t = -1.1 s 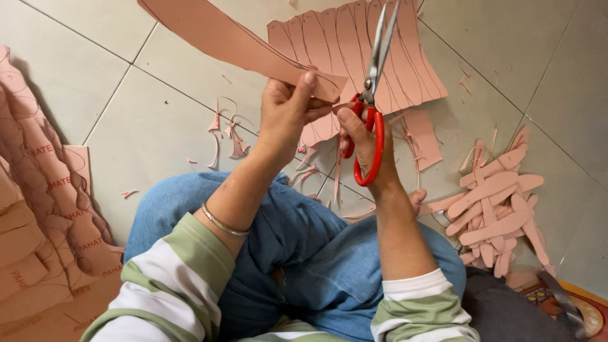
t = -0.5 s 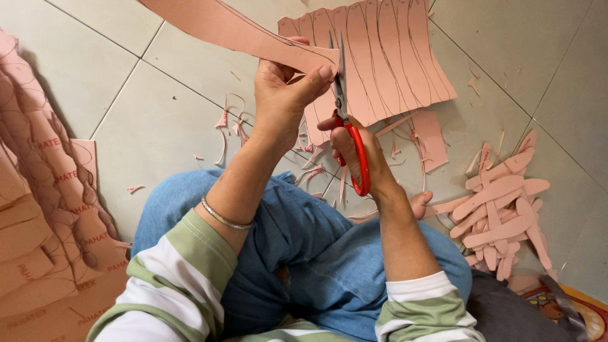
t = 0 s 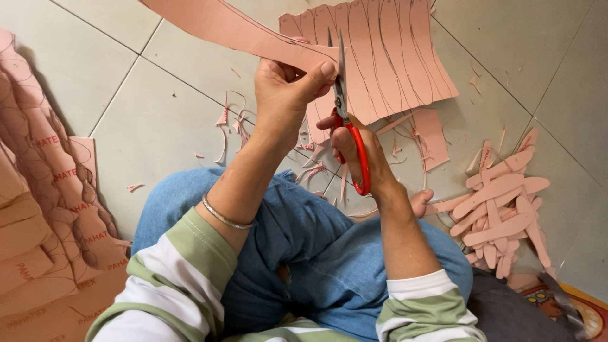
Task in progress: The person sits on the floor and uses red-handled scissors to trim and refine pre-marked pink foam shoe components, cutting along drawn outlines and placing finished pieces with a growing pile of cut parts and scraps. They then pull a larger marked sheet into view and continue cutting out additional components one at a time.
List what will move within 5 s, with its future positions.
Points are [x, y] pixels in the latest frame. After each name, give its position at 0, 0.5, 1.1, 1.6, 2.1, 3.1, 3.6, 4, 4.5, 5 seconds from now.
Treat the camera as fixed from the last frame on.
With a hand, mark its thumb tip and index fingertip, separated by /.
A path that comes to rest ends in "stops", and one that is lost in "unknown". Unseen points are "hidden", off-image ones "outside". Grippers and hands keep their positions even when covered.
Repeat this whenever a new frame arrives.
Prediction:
red-handled scissors: [343, 116] [345, 115] [360, 126] [356, 130] [356, 129] [346, 125] [345, 126] [343, 126] [344, 124] [406, 91]
long pink foam strip: [233, 28] [230, 28] [260, 18] [276, 15] [286, 16] [287, 15] [295, 17] [300, 18] [308, 24] [359, 77]
left hand: [326, 65]/[311, 49] [330, 65]/[328, 62] [324, 73]/[311, 40] [319, 86]/[313, 25] [312, 69]/[303, 30] [316, 63]/[306, 33] [319, 73]/[310, 45] [326, 80]/[316, 56] [332, 92]/[324, 67] [331, 142]/[345, 119]
right hand: [344, 133]/[324, 128] [352, 127]/[333, 140] [373, 142]/[363, 156] [369, 142]/[353, 157] [368, 145]/[353, 155] [352, 137]/[343, 157] [350, 131]/[340, 157] [353, 136]/[335, 157] [355, 130]/[335, 160] [383, 102]/[370, 110]

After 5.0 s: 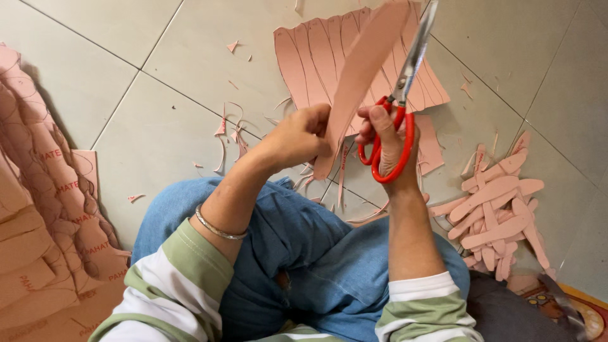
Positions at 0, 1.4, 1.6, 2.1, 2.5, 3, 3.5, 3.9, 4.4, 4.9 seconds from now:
red-handled scissors: [399, 99] [351, 115] [353, 115] [358, 116] [361, 115] [398, 99] [381, 104] [343, 118] [342, 122] [344, 128]
long pink foam strip: [353, 85] [317, 140] [318, 141] [319, 143] [318, 143] [300, 173] [284, 53] [258, 34] [264, 33] [266, 30]
left hand: [327, 149]/[341, 126] [329, 86]/[309, 102] [331, 87]/[310, 104] [335, 90]/[315, 108] [334, 90]/[316, 108] [347, 127]/[344, 136] [329, 88]/[331, 84] [319, 78]/[293, 55] [323, 79]/[297, 54] [320, 80]/[298, 54]
right hand: [377, 109]/[365, 117] [359, 135]/[335, 138] [361, 134]/[337, 138] [375, 131]/[341, 147] [383, 130]/[349, 154] [372, 118]/[367, 120] [352, 120]/[351, 128] [350, 143]/[327, 135] [355, 145]/[325, 141] [359, 143]/[335, 156]

